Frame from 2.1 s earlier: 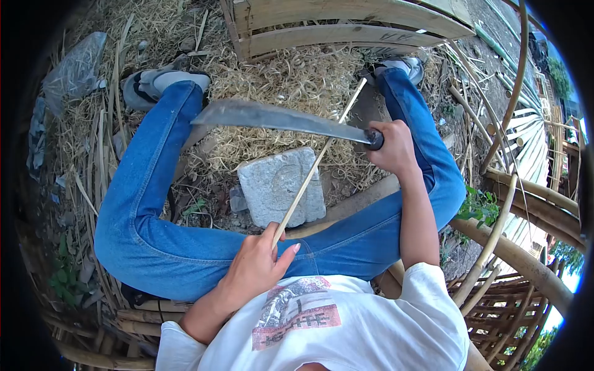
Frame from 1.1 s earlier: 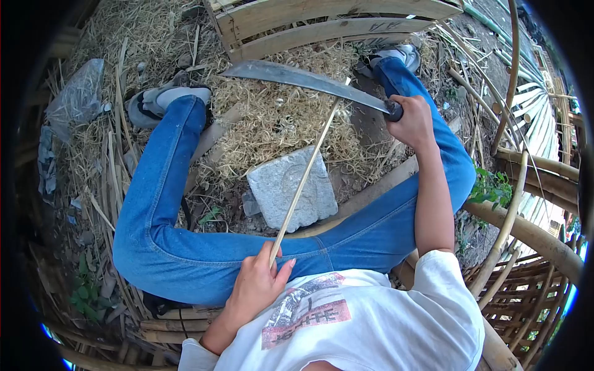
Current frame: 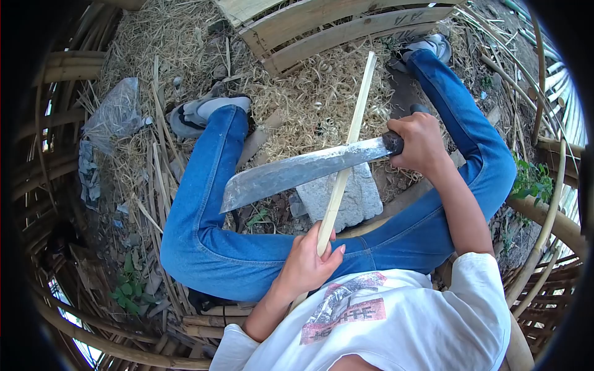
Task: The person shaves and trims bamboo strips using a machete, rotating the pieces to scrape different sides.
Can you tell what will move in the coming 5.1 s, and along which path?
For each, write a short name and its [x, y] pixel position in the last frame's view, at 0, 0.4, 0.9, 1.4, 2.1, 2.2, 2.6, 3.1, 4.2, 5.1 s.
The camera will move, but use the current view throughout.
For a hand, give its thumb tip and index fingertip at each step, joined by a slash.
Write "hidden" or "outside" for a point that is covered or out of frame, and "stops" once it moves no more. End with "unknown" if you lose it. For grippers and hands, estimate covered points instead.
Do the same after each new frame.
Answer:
steel machete with black handle: [314, 165] [325, 127] [320, 128] [327, 108] [352, 79] [367, 64] [323, 98] [327, 92] [355, 66] [329, 93]
pale bamboo strip: [340, 184] [330, 189] [333, 198] [328, 199] [340, 194] [344, 190] [337, 189] [340, 197] [327, 194] [325, 202]
left hand: [344, 249]/[334, 238] [334, 254]/[323, 246] [336, 260]/[323, 253] [330, 262]/[317, 257] [331, 257]/[320, 253] [333, 257]/[320, 254] [335, 256]/[321, 253] [333, 266]/[322, 263] [322, 286]/[311, 281] [326, 275]/[314, 273]
right hand: [396, 153]/[399, 139] [410, 133]/[412, 121] [404, 131]/[405, 122] [409, 124]/[407, 114] [431, 119]/[425, 103] [437, 112]/[432, 97] [413, 127]/[409, 118] [417, 124]/[414, 114] [431, 106]/[430, 88] [419, 122]/[413, 106]

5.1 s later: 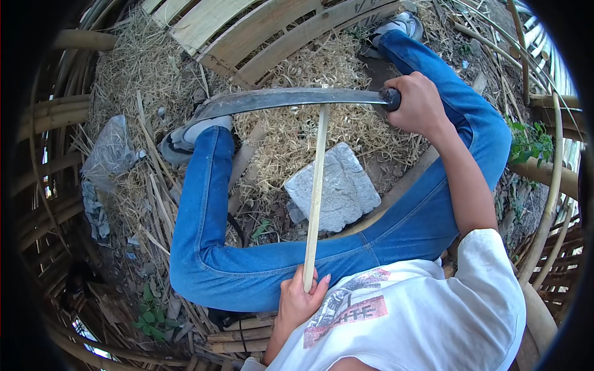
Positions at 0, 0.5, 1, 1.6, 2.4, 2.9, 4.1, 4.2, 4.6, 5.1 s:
steel machete with black handle: [297, 96] [326, 53] [343, 13] [361, 29] [396, 16] [284, 91] [266, 81] [257, 100] [278, 164] [275, 158]
pale bamboo strip: [315, 204] [309, 204] [322, 202] [356, 216] [330, 203] [325, 187] [311, 141] [309, 141] [327, 146] [321, 156]
left hand: [328, 276]/[315, 276] [322, 278]/[311, 286] [321, 298]/[310, 298] [322, 311]/[314, 306] [322, 293]/[318, 290] [334, 260]/[325, 253] [335, 193]/[324, 196] [334, 194]/[324, 197] [343, 201]/[336, 201] [341, 199]/[334, 195]
right hand: [394, 105]/[385, 90] [415, 86]/[407, 70] [381, 96]/[367, 72] [403, 128]/[383, 110] [398, 82]/[391, 63] [390, 107]/[376, 43] [337, 148]/[361, 145] [342, 145]/[361, 141] [369, 144]/[372, 135] [361, 144]/[362, 132]

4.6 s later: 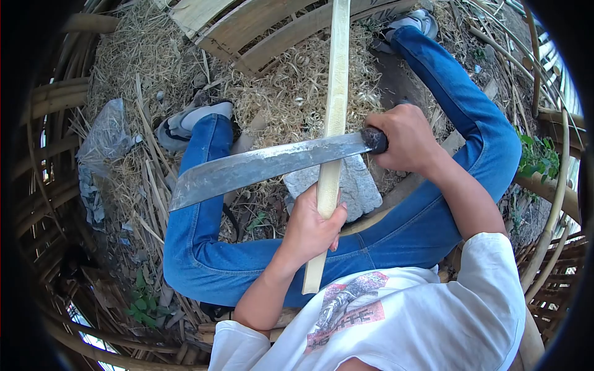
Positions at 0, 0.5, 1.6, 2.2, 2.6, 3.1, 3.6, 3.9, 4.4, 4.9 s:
steel machete with black handle: [278, 160] [275, 153] [300, 75] [270, 136] [276, 130] [279, 124] [299, 91] [324, 32] [294, 80] [323, 33]
pale bamboo strip: [333, 144] [326, 155] [334, 161] [336, 156] [335, 157] [336, 159] [339, 162] [348, 162] stops
left hand: [345, 204]/[338, 204] [344, 202]/[337, 197] [348, 211]/[341, 202] [346, 211]/[342, 196] [346, 212]/[342, 194] [346, 212]/[341, 194] [346, 221]/[342, 202] [350, 223]/[347, 201] [347, 224]/[343, 199] [341, 231]/[340, 209]
right hand: [378, 145]/[382, 136] [369, 144]/[371, 131] [392, 106]/[390, 98] [375, 136]/[375, 127] [376, 132]/[379, 121] [381, 124]/[383, 112] [400, 106]/[398, 91] [414, 84]/[411, 71] [399, 109]/[393, 97] [418, 81]/[417, 66]

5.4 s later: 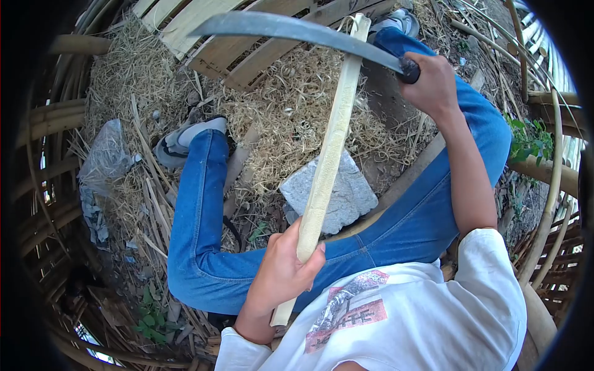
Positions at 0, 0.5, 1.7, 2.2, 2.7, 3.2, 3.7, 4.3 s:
steel machete with black handle: [308, 32] [291, 90] [253, 152] [268, 129] [258, 142] [265, 136] [273, 99] [264, 110]
pale bamboo strip: [328, 167] [311, 192] [308, 156] [304, 162] [308, 161] [309, 164] stops
left hand: [325, 247]/[323, 222] [309, 268]/[306, 254] [333, 218]/[321, 217] [326, 223]/[315, 220] [328, 226]/[317, 223] [325, 225]/[318, 207] [322, 237]/[316, 214] [324, 232]/[315, 222]
right hand: [402, 76]/[398, 62] [383, 99]/[380, 88] [366, 143]/[365, 135] [370, 123]/[372, 115] [361, 133]/[359, 125] [361, 126]/[362, 116] [375, 101]/[372, 89] [364, 112]/[363, 104]

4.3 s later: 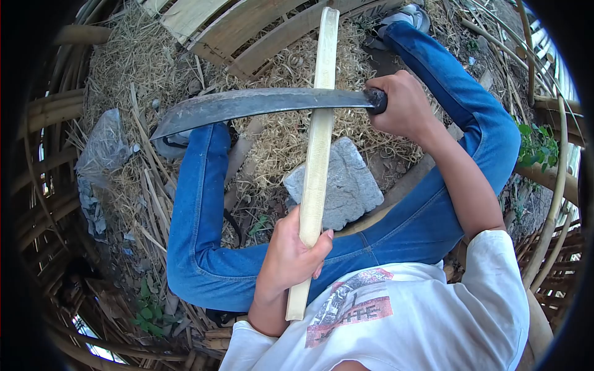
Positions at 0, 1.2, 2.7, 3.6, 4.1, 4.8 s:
steel machete with black handle: [271, 100] [322, 22] [315, 7] [276, 76] [262, 139] [256, 126]
pale bamboo strip: [318, 162] [323, 168] [293, 166] [336, 150] [324, 149] [317, 153]
left hand: [332, 232]/[323, 221] [324, 251]/[318, 236] [312, 256]/[303, 253] [359, 215]/[342, 208] [344, 206]/[333, 189] [346, 203]/[329, 200]
right hand: [377, 107]/[376, 99] [409, 64]/[404, 50] [406, 81]/[408, 78] [387, 103]/[386, 96] [370, 129]/[377, 123] [367, 132]/[365, 128]

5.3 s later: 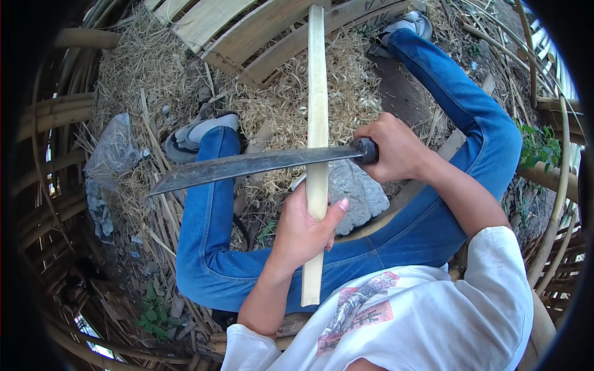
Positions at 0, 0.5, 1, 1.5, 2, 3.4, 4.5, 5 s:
steel machete with black handle: [265, 161] [268, 173] [271, 174] [274, 170] [279, 169] [251, 135] [272, 163] [290, 61]
pale bamboo strip: [317, 156] [321, 154] [321, 158] [321, 158] [324, 162] [311, 152] [319, 159] [325, 165]
left hand: [347, 201]/[330, 201] [348, 203]/[335, 179] [342, 205]/[335, 180] [342, 205]/[332, 177] [343, 209]/[335, 187] [334, 216]/[327, 200] [341, 217]/[330, 206] [344, 222]/[334, 211]
right hand: [368, 159]/[367, 155] [370, 162]/[369, 152] [369, 156]/[370, 143] [370, 153]/[372, 141] [373, 150]/[375, 138] [373, 143]/[377, 137] [372, 141]/[377, 129] [384, 110]/[390, 110]

